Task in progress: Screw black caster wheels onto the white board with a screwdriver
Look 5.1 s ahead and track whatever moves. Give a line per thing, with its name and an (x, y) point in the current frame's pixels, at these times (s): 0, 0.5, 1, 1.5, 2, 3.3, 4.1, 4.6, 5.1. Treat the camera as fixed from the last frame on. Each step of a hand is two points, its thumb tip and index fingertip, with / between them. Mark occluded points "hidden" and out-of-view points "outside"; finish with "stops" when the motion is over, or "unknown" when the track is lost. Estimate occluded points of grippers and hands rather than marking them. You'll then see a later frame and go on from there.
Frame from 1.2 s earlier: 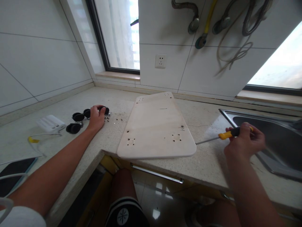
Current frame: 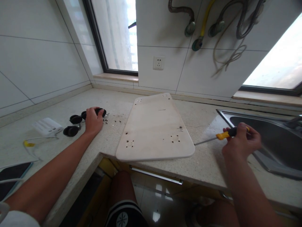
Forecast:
yellow and black screwdriver: (223, 135) (224, 135) (221, 98) (130, 91) (108, 101) (123, 104) stops
left hand: (102, 111)/(99, 110) (100, 110)/(96, 110) (97, 109)/(95, 110) (96, 109)/(95, 109) (96, 109)/(96, 108) (103, 114)/(109, 111) (106, 112)/(109, 111) stops
right hand: (239, 124)/(244, 124) (241, 124)/(246, 124) (240, 72)/(240, 80) (122, 71)/(129, 75) (99, 88)/(105, 87) (127, 98)/(130, 99) stops

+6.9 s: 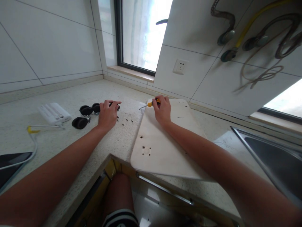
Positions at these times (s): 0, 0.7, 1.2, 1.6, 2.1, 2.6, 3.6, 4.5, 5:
yellow and black screwdriver: (150, 104) (145, 105) (140, 105) (142, 104) (144, 103) (146, 102) outside hidden hidden
black caster wheel: (115, 107) (114, 106) (115, 106) (116, 107) (115, 106) (115, 106) hidden hidden (99, 129)
right hand: (153, 99)/(155, 100) (149, 100)/(150, 102) (149, 99)/(149, 101) (151, 99)/(150, 99) (153, 97)/(153, 98) (154, 96)/(154, 98) outside unknown

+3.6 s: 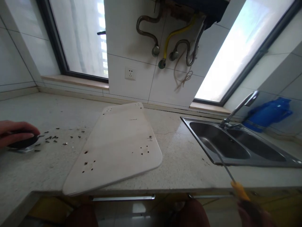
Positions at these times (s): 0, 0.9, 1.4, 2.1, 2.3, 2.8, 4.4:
yellow and black screwdriver: (239, 189) outside outside (258, 136) (196, 127) (171, 127) (172, 128)
white board: (121, 142) (121, 142) (121, 142) (121, 142) (121, 142) (122, 137) (129, 137)
right hand: (251, 202)/(259, 187) outside/(301, 84) unknown

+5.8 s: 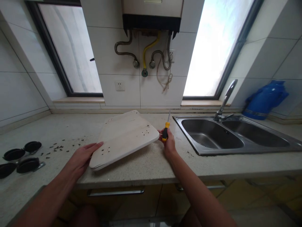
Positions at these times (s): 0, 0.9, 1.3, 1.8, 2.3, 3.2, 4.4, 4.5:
yellow and black screwdriver: (167, 126) (181, 129) (183, 129) (180, 128) (176, 130) (166, 127) (162, 127) (161, 127)
white board: (126, 137) (142, 132) (142, 131) (143, 131) (144, 131) (138, 130) (134, 130) (134, 130)
black caster wheel: (29, 166) (29, 166) (29, 166) (34, 163) (41, 156) (109, 140) (112, 140) (112, 140)
right hand: (166, 126)/(161, 128) (176, 128)/(173, 129) (176, 128)/(174, 130) (174, 128)/(173, 130) (172, 129)/(170, 131) (162, 129)/(162, 130) (158, 129)/(161, 134) (158, 128)/(161, 134)

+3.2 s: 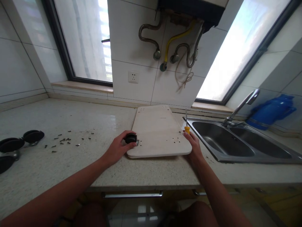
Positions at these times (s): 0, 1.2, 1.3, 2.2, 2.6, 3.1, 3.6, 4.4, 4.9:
yellow and black screwdriver: (187, 129) (186, 130) (185, 130) (185, 130) (185, 130) (186, 129) (202, 161) (157, 186) (158, 187)
small dark screw: hidden hidden hidden hidden hidden hidden (120, 134) (131, 149) (132, 149)
left hand: (137, 143)/(135, 135) (138, 145)/(138, 134) (138, 145)/(138, 134) (138, 139)/(136, 127) (92, 135)/(90, 134) (96, 137)/(93, 136) (122, 134)/(119, 133) (131, 150)/(134, 150) (131, 152)/(135, 150)
right hand: (183, 131)/(182, 132) (183, 131)/(183, 137) (183, 131)/(183, 137) (183, 131)/(183, 136) (184, 132)/(183, 137) (183, 132)/(183, 136) (202, 169)/(197, 162) (160, 198)/(157, 181) (160, 198)/(156, 182)

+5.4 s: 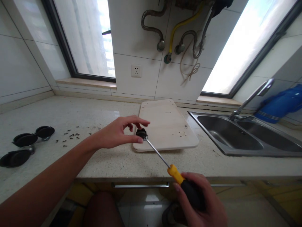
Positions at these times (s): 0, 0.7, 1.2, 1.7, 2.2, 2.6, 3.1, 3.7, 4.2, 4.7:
yellow and black screwdriver: (175, 173) (161, 122) (154, 123) (149, 122) (143, 119) (145, 120) stops
small dark screw: (146, 138) (143, 136) (139, 139) (138, 139) (140, 139) stops
left hand: (145, 139)/(150, 124) (141, 136)/(140, 124) (141, 136)/(141, 129) stops
right hand: (178, 184)/(183, 175) (161, 119)/(171, 103) (152, 119)/(161, 103) (146, 118)/(153, 96) (135, 108)/(141, 105) (137, 108)/(147, 107) (138, 116)/(145, 104) (138, 114)/(147, 107) (138, 110)/(152, 103) (135, 109)/(148, 105)

